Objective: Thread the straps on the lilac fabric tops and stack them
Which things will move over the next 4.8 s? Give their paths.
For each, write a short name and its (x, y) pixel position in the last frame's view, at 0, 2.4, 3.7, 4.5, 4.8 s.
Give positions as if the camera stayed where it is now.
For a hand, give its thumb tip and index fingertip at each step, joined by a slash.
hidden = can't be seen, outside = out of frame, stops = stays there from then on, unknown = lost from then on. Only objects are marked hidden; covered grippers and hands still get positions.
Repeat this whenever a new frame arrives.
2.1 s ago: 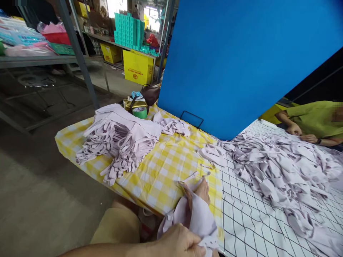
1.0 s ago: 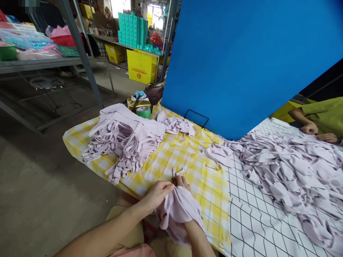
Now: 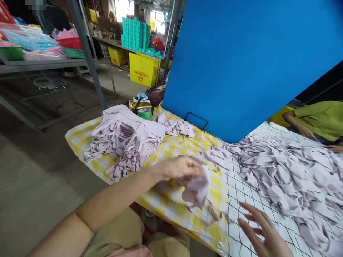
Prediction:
lilac strappy fabric top: (196, 187) (198, 221) (190, 178) (192, 174) (192, 174)
left hand: (210, 177)/(204, 184) (169, 173)/(160, 171) (166, 173)/(169, 164) (184, 183)/(189, 171) (205, 192)/(210, 180)
right hand: (238, 218)/(237, 204) (255, 229)/(257, 236) (219, 196)/(217, 186) (211, 195)/(213, 184) (216, 188)/(215, 181)

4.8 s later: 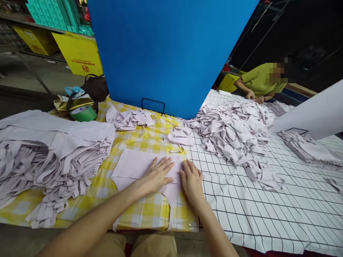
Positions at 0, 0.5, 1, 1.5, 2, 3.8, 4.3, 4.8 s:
lilac strappy fabric top: (147, 170) (147, 170) (151, 168) (149, 168) (147, 169) hidden (135, 186) (136, 184)
left hand: (172, 179)/(175, 165) (173, 180)/(177, 166) (175, 158)/(179, 154) (176, 157)/(176, 161) (175, 157)/(175, 161) (172, 207)/(176, 186) (169, 204)/(175, 186) (180, 230)/(181, 220)
right hand: (182, 170)/(181, 163) (181, 159)/(182, 163) (179, 157)/(180, 154) (177, 156)/(177, 158) (187, 156)/(186, 153) unknown

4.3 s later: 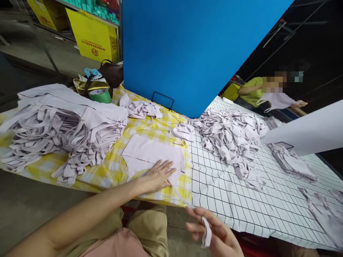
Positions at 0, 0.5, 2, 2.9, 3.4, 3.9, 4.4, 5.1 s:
left hand: (169, 184)/(176, 171) (181, 197)/(182, 192) (167, 174)/(165, 178) (167, 162)/(167, 164) (166, 161)/(167, 164) (165, 162)/(166, 164) (167, 163)/(165, 164) (155, 170)/(164, 162)
right hand: (204, 229)/(193, 213) (179, 195)/(183, 213) (173, 179)/(166, 178) (171, 161)/(169, 165) (172, 161)/(170, 166) (173, 162)/(169, 166) (169, 161)/(166, 164) (173, 211)/(175, 205)

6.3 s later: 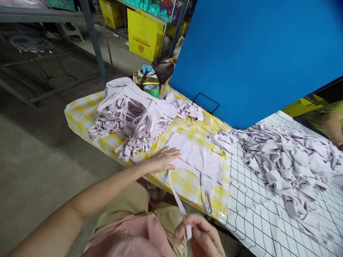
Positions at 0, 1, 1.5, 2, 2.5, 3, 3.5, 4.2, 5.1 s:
left hand: (174, 167)/(182, 156) (175, 173)/(174, 179) (176, 169)/(174, 171) (179, 159)/(181, 158) (183, 154)/(181, 156) (184, 155)/(183, 155) (184, 154)/(182, 156) (178, 158)/(183, 158) (176, 137)/(174, 132)

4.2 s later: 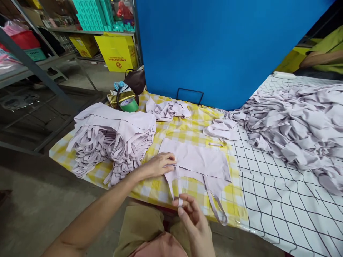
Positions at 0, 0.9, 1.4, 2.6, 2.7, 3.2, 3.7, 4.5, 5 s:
lilac strappy fabric top: (194, 161) (195, 161) (194, 162) (195, 183) (194, 183) (138, 165) (47, 88) (116, 111) (116, 119)
left hand: (172, 168)/(179, 166) (166, 145)/(163, 140) (168, 142)/(167, 144) (152, 185)/(161, 187) (151, 184)/(162, 186) (48, 127)/(60, 124) outside (84, 92)/(84, 98) unknown
right hand: (181, 206)/(180, 196) (229, 173)/(227, 170) (225, 153)/(228, 157) (239, 210)/(231, 208) (244, 210)/(235, 207) (208, 163)/(204, 168) (100, 44)/(128, 72) (142, 103)/(148, 110) (164, 121)/(164, 118)

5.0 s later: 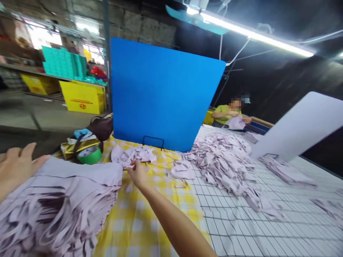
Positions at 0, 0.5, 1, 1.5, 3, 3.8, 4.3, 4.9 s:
lilac strappy fabric top: hidden (213, 175) outside (160, 256) outside outside (158, 247) (168, 229)
right hand: (131, 170)/(131, 167) (211, 179)/(210, 181) (196, 247)/(193, 251) (176, 209)/(175, 210) (167, 232)/(172, 209) unknown

